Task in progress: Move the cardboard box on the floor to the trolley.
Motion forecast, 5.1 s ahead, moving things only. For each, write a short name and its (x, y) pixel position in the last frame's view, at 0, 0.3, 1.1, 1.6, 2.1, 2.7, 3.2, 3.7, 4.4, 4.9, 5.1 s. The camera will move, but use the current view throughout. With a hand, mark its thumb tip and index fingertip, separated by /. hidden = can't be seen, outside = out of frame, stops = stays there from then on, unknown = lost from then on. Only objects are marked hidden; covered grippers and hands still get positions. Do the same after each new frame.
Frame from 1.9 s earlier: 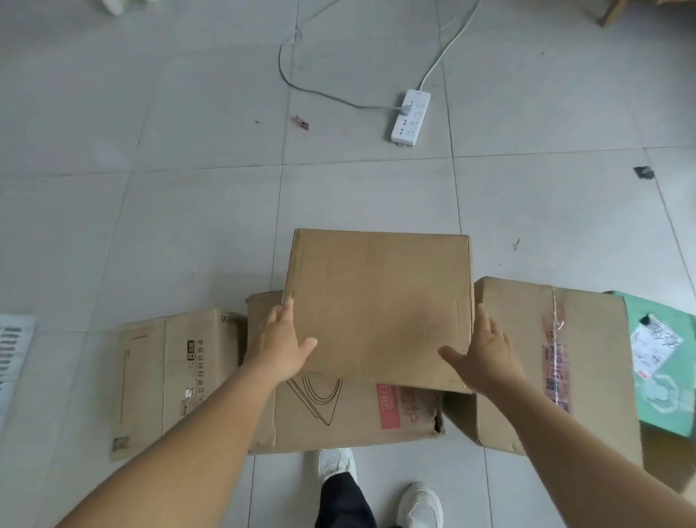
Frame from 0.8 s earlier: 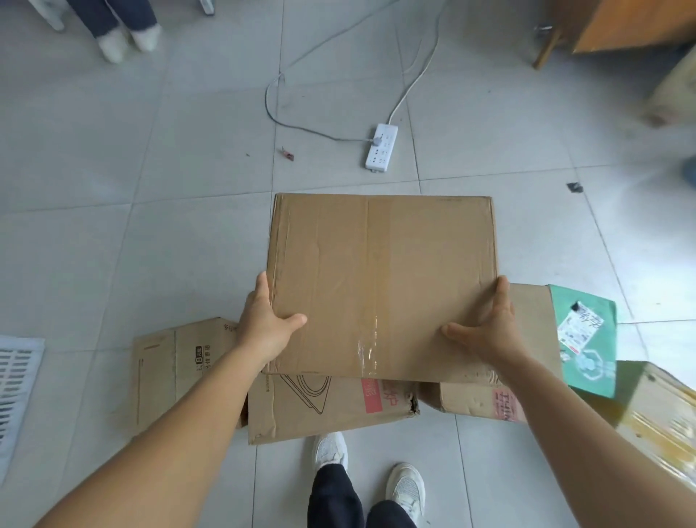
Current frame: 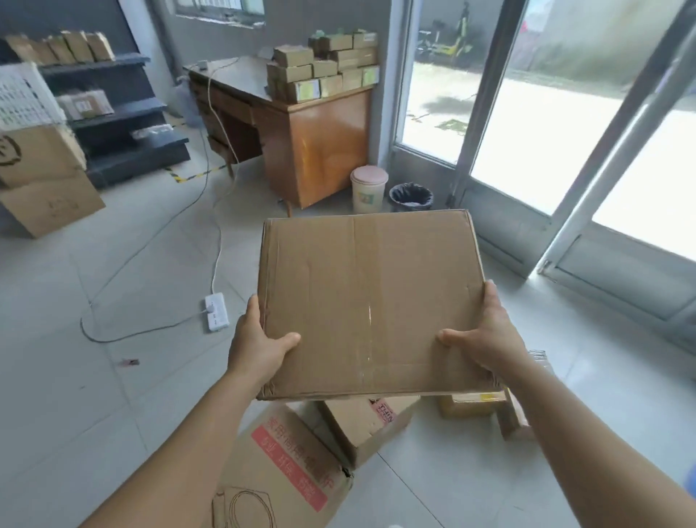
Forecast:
plain flat cardboard box with clear tape: (373, 305) (521, 312) hidden hidden hidden hidden hidden hidden hidden hidden hidden
left hand: (299, 331)/(254, 291) (412, 314)/(374, 260) unknown
right hand: (437, 334)/(479, 284) (605, 376)/outside unknown

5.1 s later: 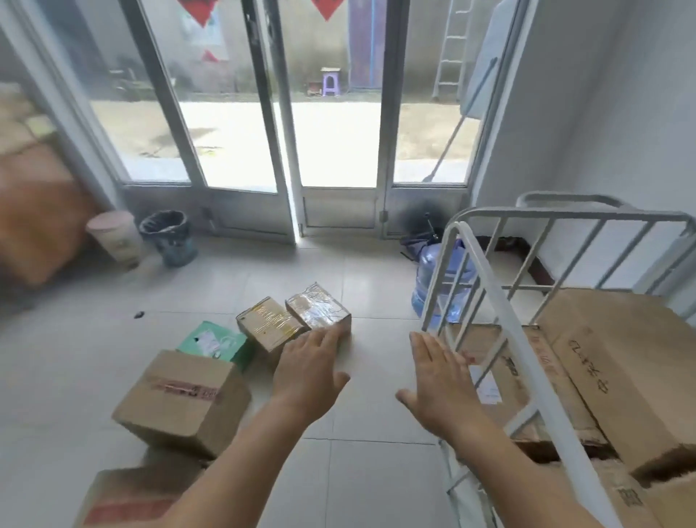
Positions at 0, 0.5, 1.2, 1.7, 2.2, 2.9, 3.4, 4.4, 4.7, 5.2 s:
cardboard box with induction cooker print: (130, 501) (130, 501) (130, 501) (130, 501) (130, 501) outside outside (7, 434) (108, 358) (260, 266)
left hand: (352, 362)/(338, 314) (183, 492)/(146, 456) outside outside outside outside outside outside outside (146, 297)/(75, 252)
right hand: (393, 379)/(414, 320) (256, 450)/(252, 385) outside/(68, 503) outside/(88, 495) (145, 515)/(140, 481) (150, 512)/(158, 467) (125, 495)/(140, 449) (109, 368)/(159, 314) (203, 312)/(247, 267) (346, 250)/(413, 210)

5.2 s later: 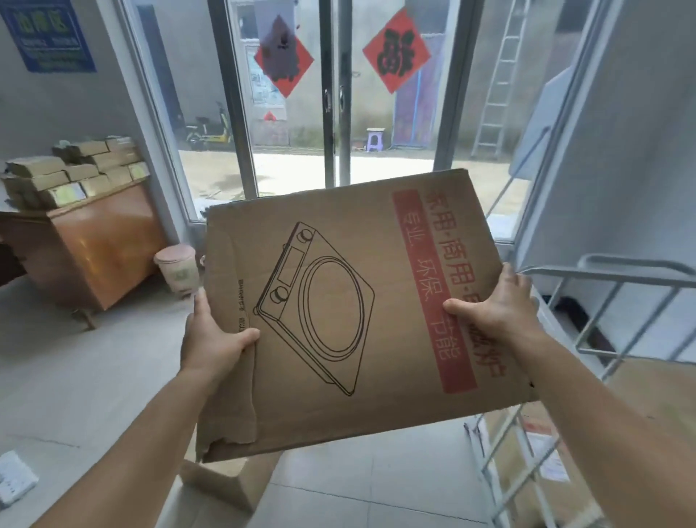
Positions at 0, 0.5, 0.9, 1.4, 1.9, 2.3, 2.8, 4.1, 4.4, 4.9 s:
cardboard box with induction cooker print: (359, 310) (555, 303) outside outside outside outside (649, 409) (597, 444) (605, 429) (613, 417)
left hand: (258, 330)/(206, 286) (420, 284)/(382, 223) (643, 282)/(609, 215) outside outside (651, 347)/(655, 321) (600, 350)/(604, 332) (557, 392)/(573, 369) (576, 388)/(591, 373) (629, 363)/(652, 347)
right hand: (440, 301)/(499, 268) outside outside outside outside outside outside (635, 491)/outside (648, 477)/outside (672, 408)/outside

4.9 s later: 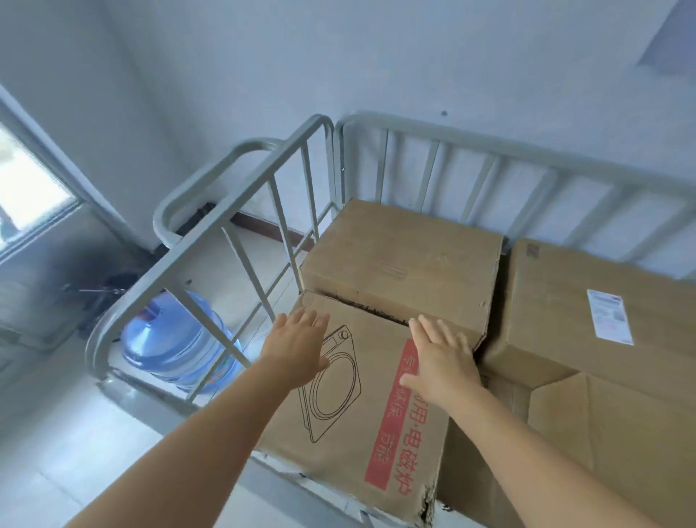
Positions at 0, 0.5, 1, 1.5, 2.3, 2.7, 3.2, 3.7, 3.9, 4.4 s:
left hand: (332, 353)/(328, 303) (284, 434)/(236, 367) outside unknown
right hand: (398, 370)/(413, 309) (360, 406)/(349, 319) outside outside unknown

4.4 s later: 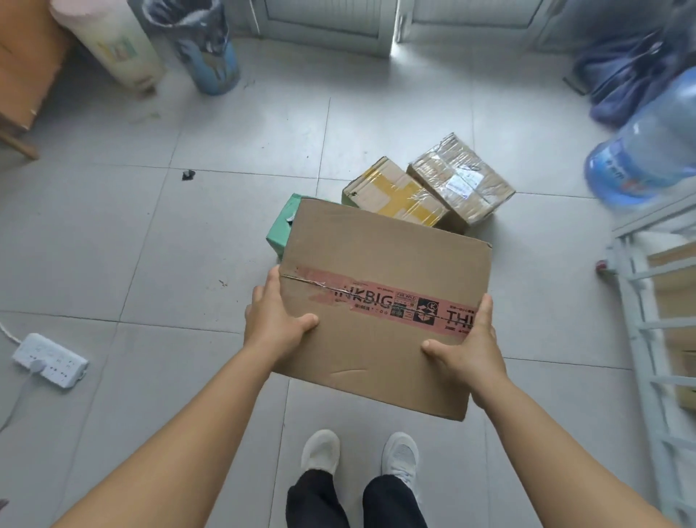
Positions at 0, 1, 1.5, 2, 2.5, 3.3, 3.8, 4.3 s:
cardboard box with red printed tape: (381, 305) hidden hidden hidden hidden outside outside outside

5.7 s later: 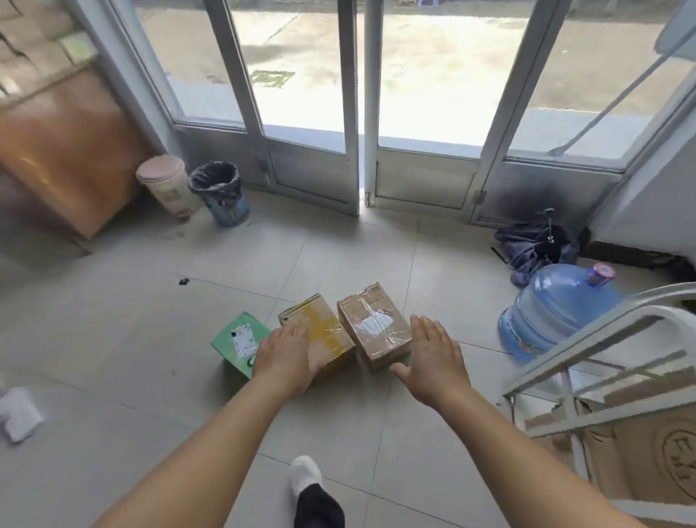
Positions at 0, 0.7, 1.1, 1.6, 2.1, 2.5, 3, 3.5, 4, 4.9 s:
small cardboard box with yellow tape cross: (318, 332) (318, 332) (318, 332) (321, 333) (319, 322) (322, 291) (360, 270) (548, 321) hidden hidden
left hand: (324, 353)/(306, 311) (270, 307)/(260, 286) (290, 315)/(281, 297) (305, 322)/(295, 306) (297, 312)/(288, 294) (294, 283)/(278, 261) (324, 252)/(311, 225) (463, 263)/(445, 206) unknown
right hand: (391, 355)/(416, 307) (316, 323)/(340, 298) (322, 336)/(344, 320) (328, 355)/(353, 358) (331, 339)/(346, 343) (344, 303)/(365, 302) (400, 285)/(443, 286) outside unknown

